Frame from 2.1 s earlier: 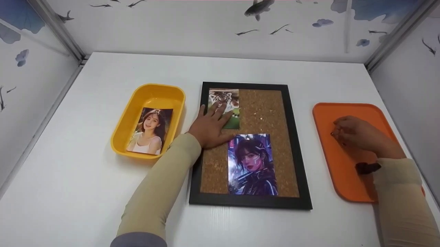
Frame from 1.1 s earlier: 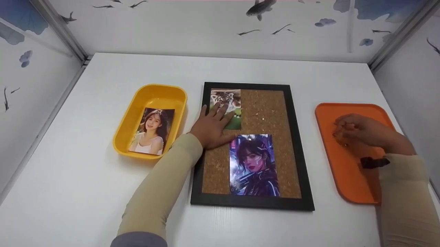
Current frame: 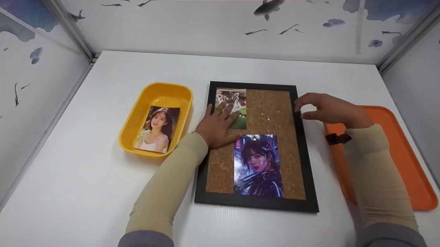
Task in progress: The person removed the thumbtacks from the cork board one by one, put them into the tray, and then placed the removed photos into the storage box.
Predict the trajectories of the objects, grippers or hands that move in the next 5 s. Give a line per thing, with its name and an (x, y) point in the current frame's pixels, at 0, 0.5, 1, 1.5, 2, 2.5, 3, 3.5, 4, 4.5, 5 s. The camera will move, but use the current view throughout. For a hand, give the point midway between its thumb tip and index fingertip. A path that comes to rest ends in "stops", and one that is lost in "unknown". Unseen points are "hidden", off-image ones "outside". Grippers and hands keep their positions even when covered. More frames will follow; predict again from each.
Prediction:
right hand: (301, 115) (279, 108) (264, 105) (258, 103) (255, 105) (251, 104) (241, 102) (240, 93) (241, 96) stops

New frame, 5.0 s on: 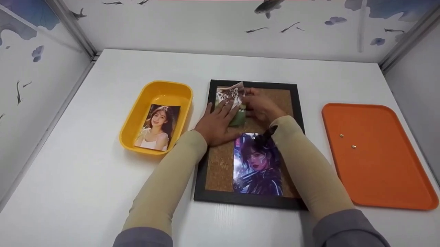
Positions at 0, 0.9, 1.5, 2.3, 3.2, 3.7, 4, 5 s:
left hand: (243, 120) (206, 135) (141, 132) (139, 133) (149, 127) unknown

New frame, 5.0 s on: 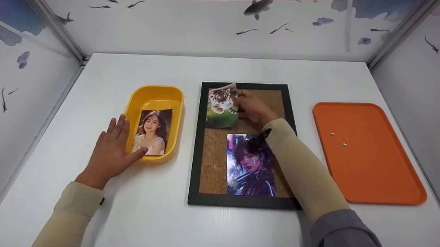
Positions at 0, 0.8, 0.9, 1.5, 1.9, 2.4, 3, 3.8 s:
tiger cub photo: (222, 106) (223, 105) (224, 104) (219, 102) (211, 104) (199, 105) (179, 112) (154, 119)
right hand: (235, 100) (238, 99) (239, 98) (235, 97) (228, 98) (216, 99) (197, 103) (171, 110)

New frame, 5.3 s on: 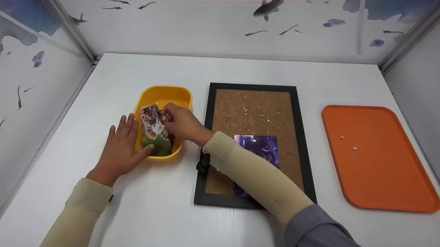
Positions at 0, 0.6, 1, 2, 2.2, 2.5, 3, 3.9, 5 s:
right hand: (169, 121) (163, 124) (165, 124) (172, 127) (173, 129) (181, 123) (215, 126) (256, 138) (259, 140)

